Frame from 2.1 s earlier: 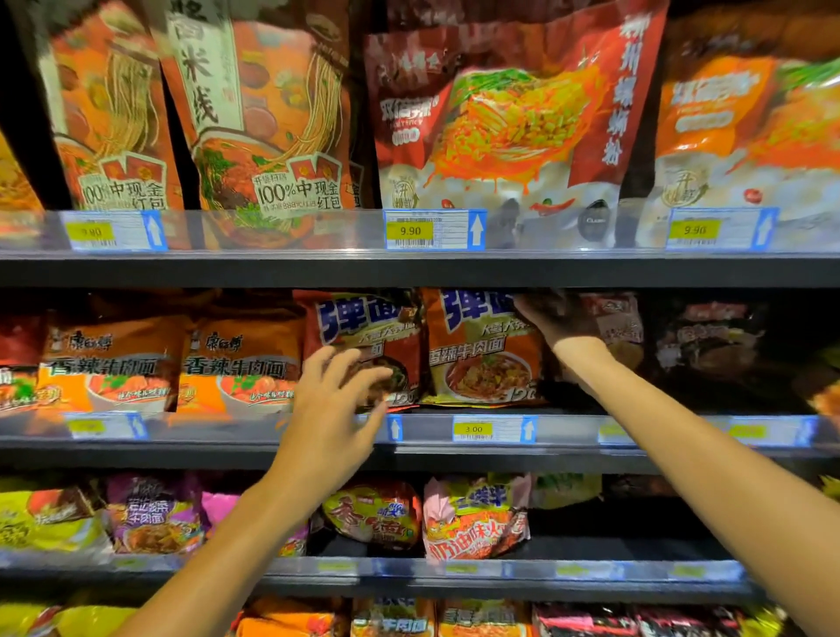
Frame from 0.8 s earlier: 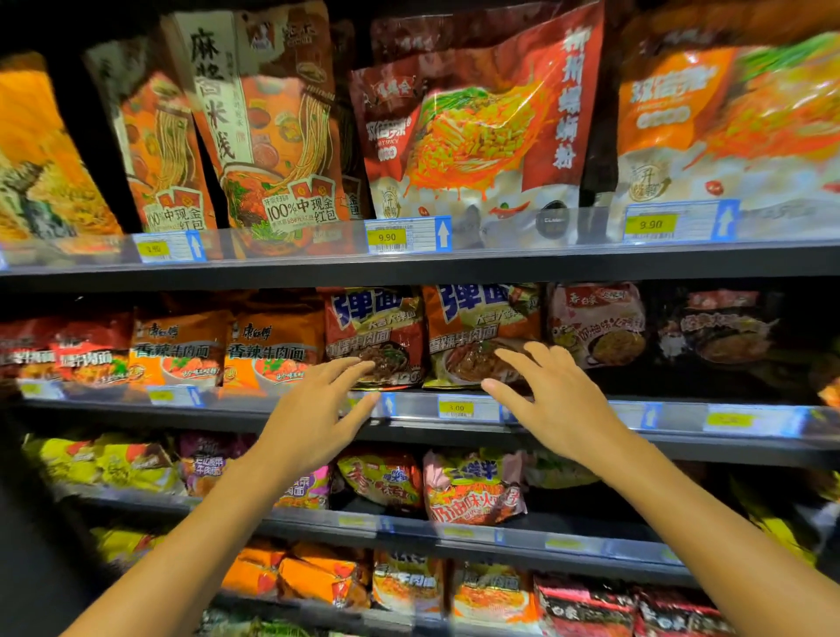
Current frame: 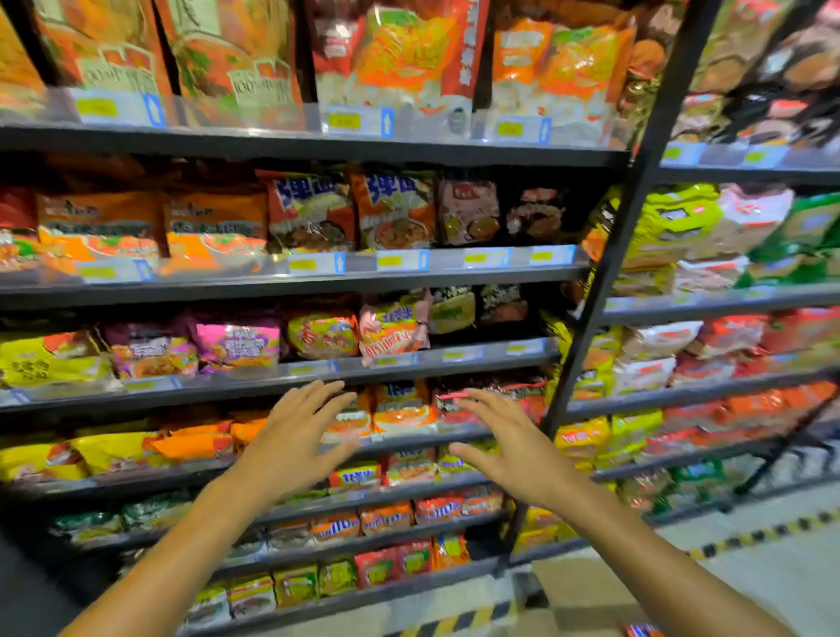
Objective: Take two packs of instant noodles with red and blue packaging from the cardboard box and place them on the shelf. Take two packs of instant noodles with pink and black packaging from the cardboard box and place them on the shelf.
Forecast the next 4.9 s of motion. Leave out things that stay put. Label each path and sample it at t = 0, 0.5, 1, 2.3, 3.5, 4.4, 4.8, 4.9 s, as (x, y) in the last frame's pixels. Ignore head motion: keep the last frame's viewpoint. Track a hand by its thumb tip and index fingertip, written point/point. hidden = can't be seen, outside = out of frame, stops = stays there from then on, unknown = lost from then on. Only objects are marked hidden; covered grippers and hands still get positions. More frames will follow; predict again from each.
left hand: (364, 442)/(357, 398) (600, 574)/(556, 502) outside (713, 604)/(694, 589) outside outside outside outside
right hand: (457, 448)/(459, 402) (715, 610)/(685, 537) outside (773, 628)/(775, 606) outside outside outside outside

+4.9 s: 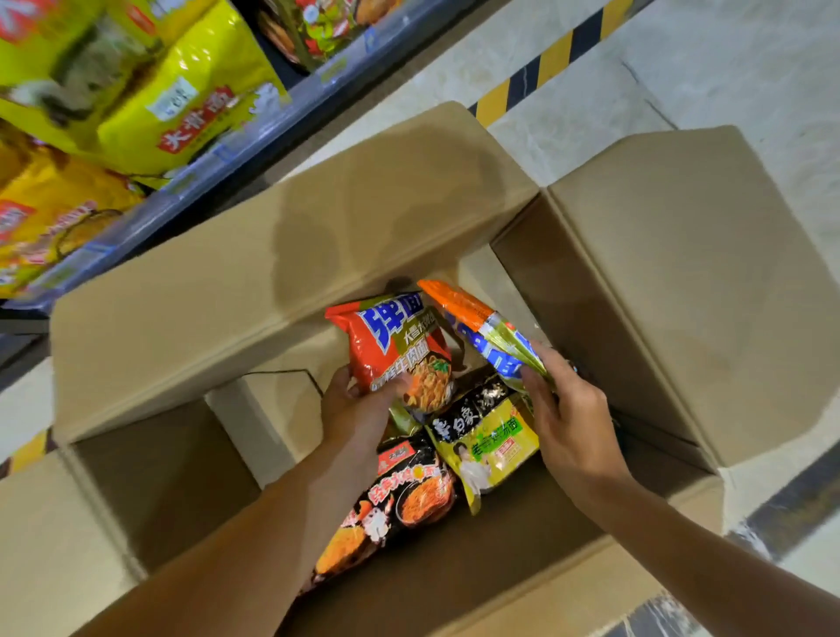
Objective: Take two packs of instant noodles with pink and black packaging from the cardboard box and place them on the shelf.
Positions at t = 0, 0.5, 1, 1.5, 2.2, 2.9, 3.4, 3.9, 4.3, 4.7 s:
red noodle pack with blue lettering: (398, 348) (16, 522) hidden hidden hidden hidden hidden hidden hidden hidden
orange noodle pack with blue lettering: (483, 335) (371, 415) hidden hidden hidden hidden hidden hidden hidden hidden
left hand: (408, 374)/(376, 360) outside unknown
right hand: (529, 371)/(517, 340) (436, 523)/(420, 450) unknown

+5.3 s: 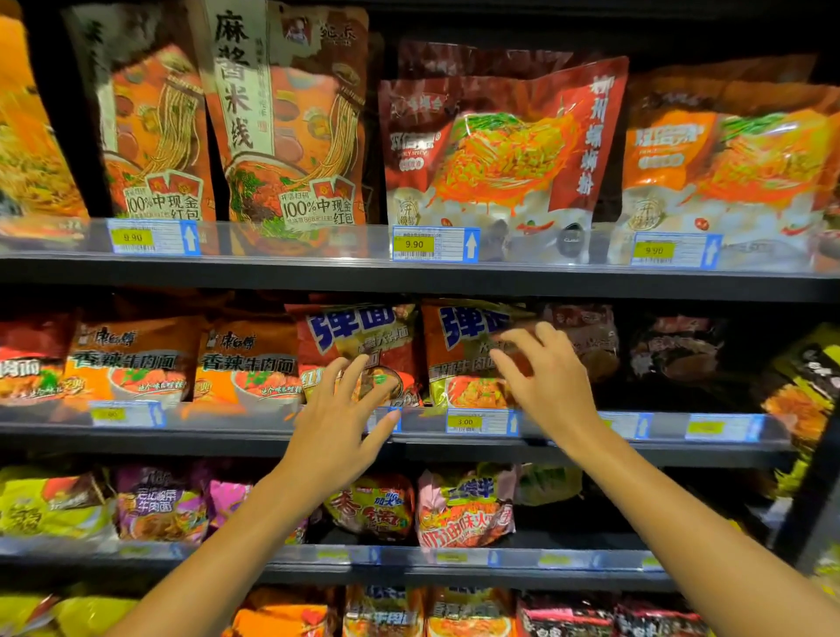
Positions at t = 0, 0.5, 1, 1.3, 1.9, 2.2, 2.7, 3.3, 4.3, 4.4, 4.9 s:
left hand: (395, 410)/(393, 377) (396, 421)/(401, 378) (411, 469)/(403, 411) (440, 580)/(428, 509) outside outside unknown
right hand: (496, 362)/(497, 350) (463, 408)/(455, 388) (512, 452)/(504, 400) (539, 615)/(522, 526) outside outside unknown

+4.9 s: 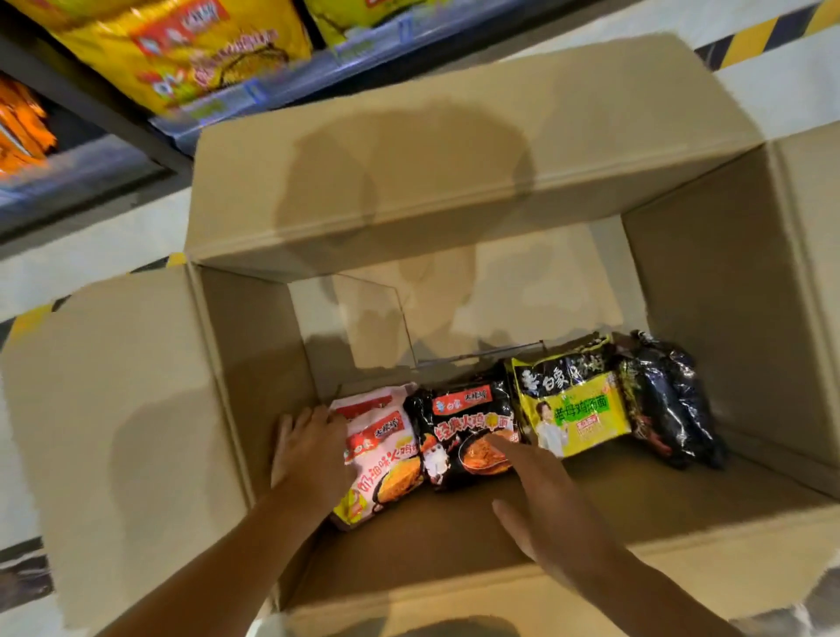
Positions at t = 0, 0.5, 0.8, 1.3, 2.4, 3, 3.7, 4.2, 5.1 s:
pink noodle pack: (378, 450) (371, 435) (363, 441) (236, 486) hidden hidden hidden hidden hidden
black noodle pack with red label: (470, 427) (456, 431) (457, 427) (501, 464) hidden hidden hidden hidden hidden
left hand: (364, 455)/(345, 405) (364, 447)/(349, 413) (351, 469)/(343, 429) (216, 518)/(203, 491) unknown
right hand: (492, 497)/(485, 430) (487, 448)/(477, 365) (507, 463)/(488, 422) (516, 543)/(524, 492) unknown

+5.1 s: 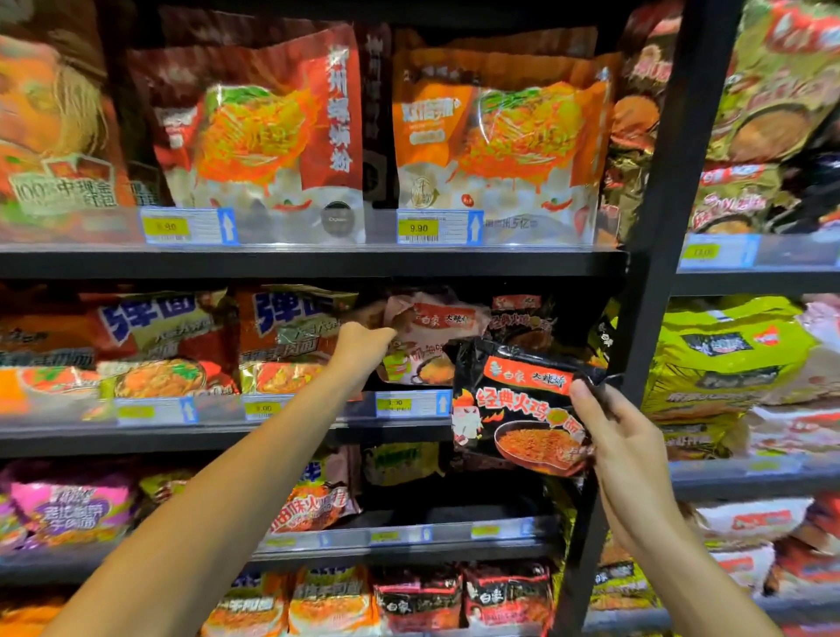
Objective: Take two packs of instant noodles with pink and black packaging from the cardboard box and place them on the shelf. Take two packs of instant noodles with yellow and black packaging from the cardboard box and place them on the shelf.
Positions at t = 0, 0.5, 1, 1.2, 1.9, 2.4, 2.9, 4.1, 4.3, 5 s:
pink noodle pack: (430, 339) (425, 339) (416, 328) (418, 329) (415, 331) (415, 331) (415, 331) hidden hidden hidden
black noodle pack with red label: (522, 407) (513, 326) (507, 342) (500, 340) (507, 329) (507, 329) (507, 329) hidden hidden hidden
left hand: (387, 338)/(384, 348) (379, 347)/(373, 358) (446, 362)/(429, 372) (447, 364)/(435, 376) (446, 361)/(414, 393) (439, 380)/(423, 360) (350, 604)/(362, 525) unknown
right hand: (575, 383)/(560, 379) (539, 289)/(536, 300) (525, 323)/(545, 306) (505, 343)/(517, 334) (484, 360)/(503, 379) (496, 391)/(497, 357) outside/(459, 547) unknown

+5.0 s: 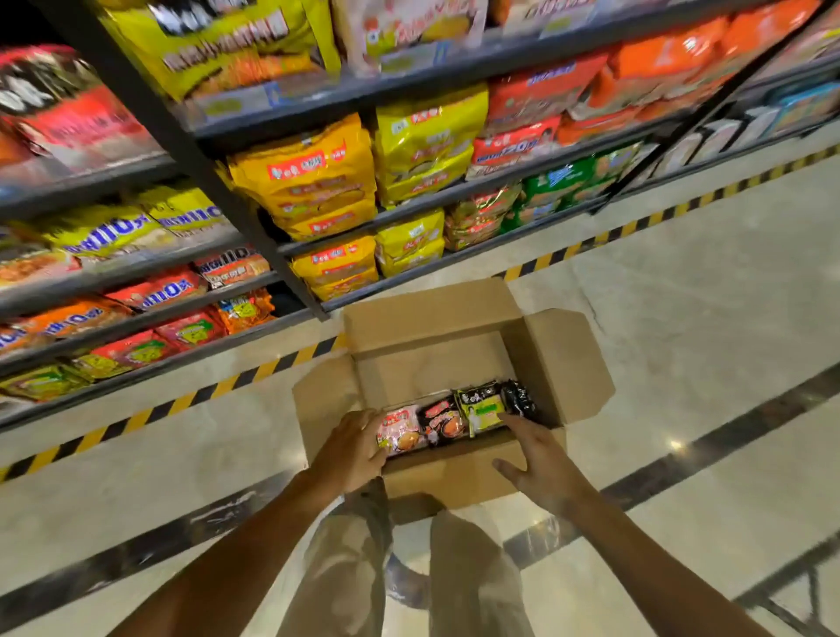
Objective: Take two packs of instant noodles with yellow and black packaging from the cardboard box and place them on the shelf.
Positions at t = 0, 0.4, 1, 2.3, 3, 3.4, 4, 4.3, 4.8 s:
pink noodle pack: (399, 429) (399, 429) (399, 429) (398, 400) (373, 357) (306, 352) outside hidden hidden
black noodle pack with red label: (442, 419) (442, 419) (442, 419) (438, 429) (444, 367) (472, 354) (511, 492) hidden hidden
left hand: (390, 456)/(386, 421) (405, 419)/(399, 396) (396, 434)/(385, 406) (396, 411)/(393, 398) (365, 369)/(349, 357) (270, 354)/(257, 335) outside unknown
right hand: (495, 457)/(502, 412) (472, 420)/(469, 399) (450, 429)/(446, 410) (452, 417)/(438, 398) (457, 373)/(460, 355) (505, 347)/(506, 336) (678, 430)/(629, 399) unknown

